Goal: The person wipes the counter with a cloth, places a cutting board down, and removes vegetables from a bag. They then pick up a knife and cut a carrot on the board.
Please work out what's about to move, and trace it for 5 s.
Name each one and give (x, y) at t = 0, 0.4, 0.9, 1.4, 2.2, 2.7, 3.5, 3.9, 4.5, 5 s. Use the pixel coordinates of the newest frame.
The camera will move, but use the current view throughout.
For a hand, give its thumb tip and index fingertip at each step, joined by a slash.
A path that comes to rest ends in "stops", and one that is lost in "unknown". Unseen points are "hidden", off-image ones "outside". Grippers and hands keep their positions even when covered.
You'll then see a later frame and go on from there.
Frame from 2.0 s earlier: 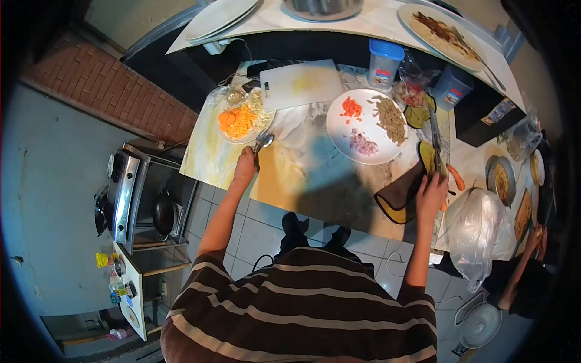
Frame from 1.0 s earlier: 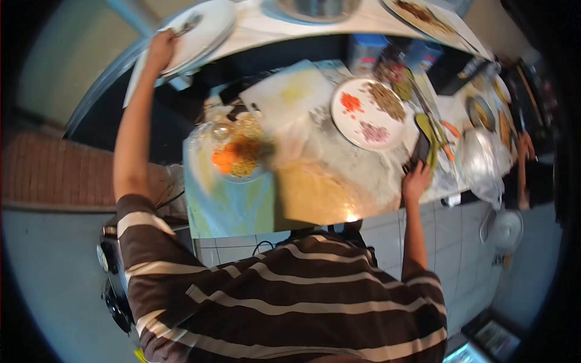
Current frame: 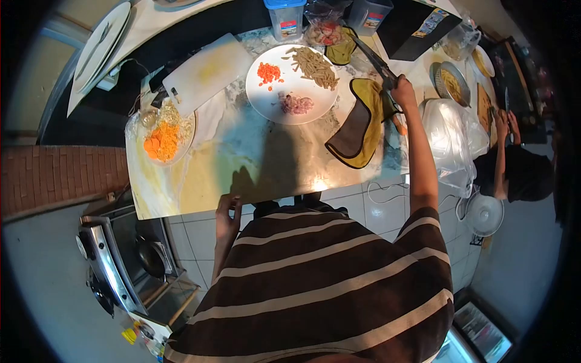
grey and yellow cloth: (358, 125) (358, 125) (354, 127) (259, 191) (220, 203) (229, 177) (255, 166) (255, 163) (259, 120) (158, 119)
white plate of chopped chili, onion and brown strips: (292, 84) (292, 84) (292, 84) (292, 84) (312, 96) (331, 99) stops
white plastic cutting board: (208, 73) (208, 73) (208, 73) (208, 73) (208, 73) (208, 73) (208, 73) (207, 73) (195, 74) (159, 133)
left hand: (236, 199)/(236, 194) (259, 212)/(259, 208) (262, 210)/(263, 206) (259, 195)/(263, 178) (216, 203)/(221, 196) (230, 185)/(222, 171) (173, 91)/(167, 96) (175, 92)/(163, 90) (158, 83)/(159, 84) (123, 151)/(127, 150)
right hand: (393, 86)/(398, 79) (389, 79)/(396, 71) (377, 105)/(370, 89) (272, 188)/(264, 175) (343, 116)/(342, 115) (270, 172)/(282, 146) (261, 171)/(264, 152) (257, 164)/(249, 151) (267, 118)/(260, 100) (153, 125)/(152, 111)

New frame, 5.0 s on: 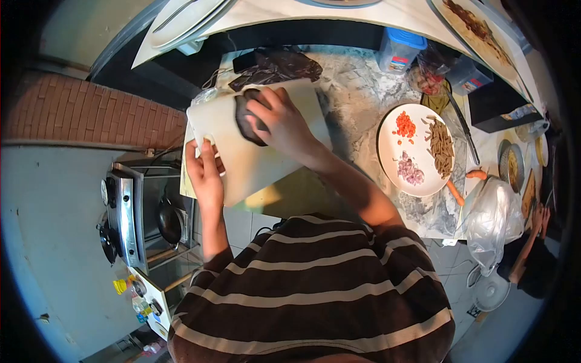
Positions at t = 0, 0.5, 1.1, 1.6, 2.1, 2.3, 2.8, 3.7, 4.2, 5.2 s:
grey and yellow cloth: (253, 116) (324, 110) (299, 161) (273, 190) (332, 173) (261, 266) (278, 259) (328, 185) (279, 142) (266, 165)
white plastic cutting board: (259, 138) (222, 186) (183, 233) (187, 288) (199, 310) (201, 307) (206, 301) (211, 298) (212, 282) (210, 291)
left hand: (205, 140)/(208, 138) (169, 198)/(174, 198) (156, 258)/(160, 256) (172, 318)/(174, 316) (189, 334)/(191, 331) (188, 329)/(191, 326) (191, 319)/(192, 315) (196, 315)/(200, 312) (193, 307)/(199, 306) (198, 320)/(202, 318)
right hand: (248, 123)/(251, 107) (329, 111)/(329, 101) (307, 167)/(298, 159) (285, 201)/(271, 192) (329, 180)/(326, 166) (272, 265)/(261, 262) (287, 257)/(279, 254) (327, 181)/(322, 169) (285, 151)/(273, 146) (267, 181)/(259, 172)

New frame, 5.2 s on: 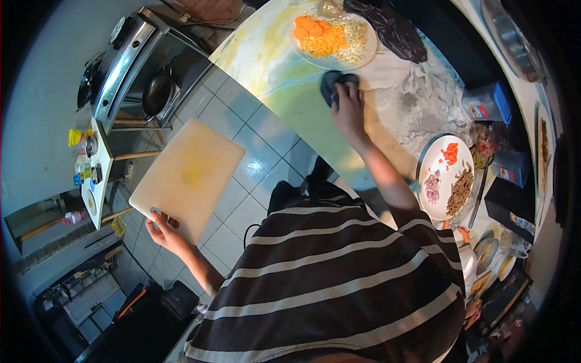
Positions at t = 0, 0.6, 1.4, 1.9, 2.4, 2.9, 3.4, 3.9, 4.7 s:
grey and yellow cloth: (338, 87) (261, 40) (294, 87) (295, 124) (419, 74) (312, 108) (332, 78) (366, 81) (224, 84)
white plastic cutting board: (188, 180) (184, 206) (154, 228) (164, 190) (181, 142) (185, 124) (183, 134) (175, 144) (164, 138)
plate of carrots and shredded cabbage: (333, 38) (333, 38) (333, 38) (333, 38) (333, 38) (333, 38) (335, 39) (347, 36) (346, 37)
left hand: (152, 210)/(156, 210) (152, 237)/(158, 238) (137, 251)/(141, 251) (138, 208)/(143, 207) (137, 166)/(141, 166) (134, 150)/(140, 151) (140, 154)/(145, 156) (138, 165)/(144, 167) (131, 157)/(136, 160)
right hand: (325, 101)/(325, 87) (264, 39)/(262, 29) (290, 103)/(281, 85) (310, 134)/(297, 116) (408, 80)/(416, 68) (313, 106)/(309, 94) (342, 66)/(335, 66) (375, 69)/(369, 70) (236, 86)/(231, 82)

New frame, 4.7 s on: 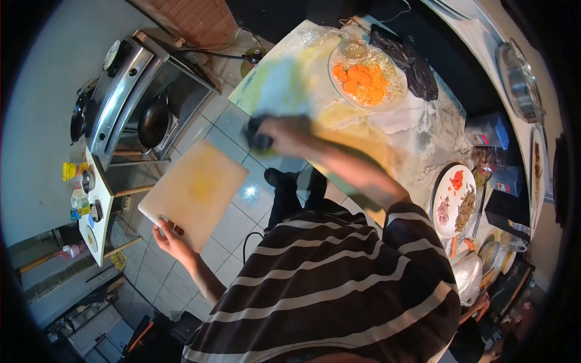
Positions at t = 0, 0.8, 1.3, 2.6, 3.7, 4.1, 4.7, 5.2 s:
grey and yellow cloth: (260, 134) (288, 170) (290, 201) (387, 189) (414, 195) (458, 117) (462, 105) (462, 105)
white plastic cutting board: (195, 194) (202, 200) (202, 194) (282, 151) (385, 170) (388, 164) (391, 169) (391, 169)
left hand: (160, 218)/(165, 219) (168, 233)/(172, 232) (166, 229)/(170, 227) (218, 168)/(224, 162) (372, 144)/(366, 135) (373, 144)/(382, 130) (389, 113)/(391, 98) (391, 46)/(395, 38)
right hand: (275, 137)/(267, 132) (304, 172)/(288, 162) (302, 203)/(294, 199) (403, 201)/(402, 192) (438, 202)/(437, 197) (477, 143)/(467, 133) (425, 191)/(426, 186) (426, 194)/(428, 186)

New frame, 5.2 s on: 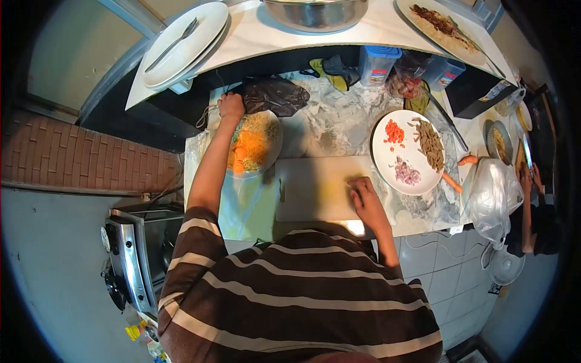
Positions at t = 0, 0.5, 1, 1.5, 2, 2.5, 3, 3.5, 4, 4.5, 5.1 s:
black plastic bag of vegetable scraps: (271, 95) (290, 89) (317, 112) (341, 80) (348, 81) (351, 111) (352, 113) (349, 129) (331, 136) (337, 146) (340, 153)
left hand: (240, 103)/(237, 92) (285, 75)/(287, 69) (283, 95)/(278, 87) (301, 59)/(306, 56) (316, 59)/(313, 61) (334, 101)/(322, 92) (320, 99)/(326, 98) (318, 127)/(330, 126) (300, 120)/(306, 111) (298, 125)/(317, 126) (310, 144)/(318, 139)
right hand: (354, 191)/(351, 182) (345, 127)/(345, 106) (342, 82)/(338, 74) (384, 84)/(388, 73) (393, 67)/(388, 67) (367, 123)/(382, 97) (390, 115)/(382, 111) (389, 112)/(381, 102) (357, 145)/(364, 144) (388, 134)/(374, 125) (378, 138)/(368, 134)

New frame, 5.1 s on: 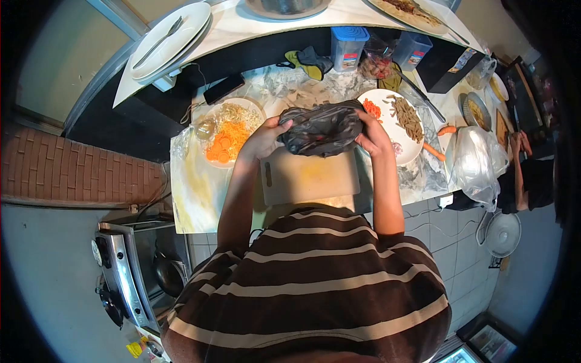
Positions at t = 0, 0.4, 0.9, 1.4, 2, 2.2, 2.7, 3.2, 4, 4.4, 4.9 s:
black plastic bag of vegetable scraps: (320, 129) (317, 120) (312, 91) (311, 96) (314, 95) stops
left hand: (291, 119)/(298, 116) (277, 100)/(288, 97) (293, 87)/(283, 76) (309, 111)/(310, 103) (304, 101)/(304, 85) (309, 97)/(308, 79) (278, 177)/(269, 158) (287, 187)/(276, 166) (280, 158)/(282, 160) (269, 152)/(270, 152) (251, 153)/(249, 154)
right hand: (354, 109)/(344, 106) (357, 104)/(348, 100) (338, 89)/(342, 79) (331, 90)/(324, 85) (332, 97)/(330, 81) (337, 99)/(335, 82) (422, 137)/(423, 126) (432, 152)/(435, 143) (433, 111)/(435, 99) (433, 109)/(437, 104) (440, 113)/(440, 109)

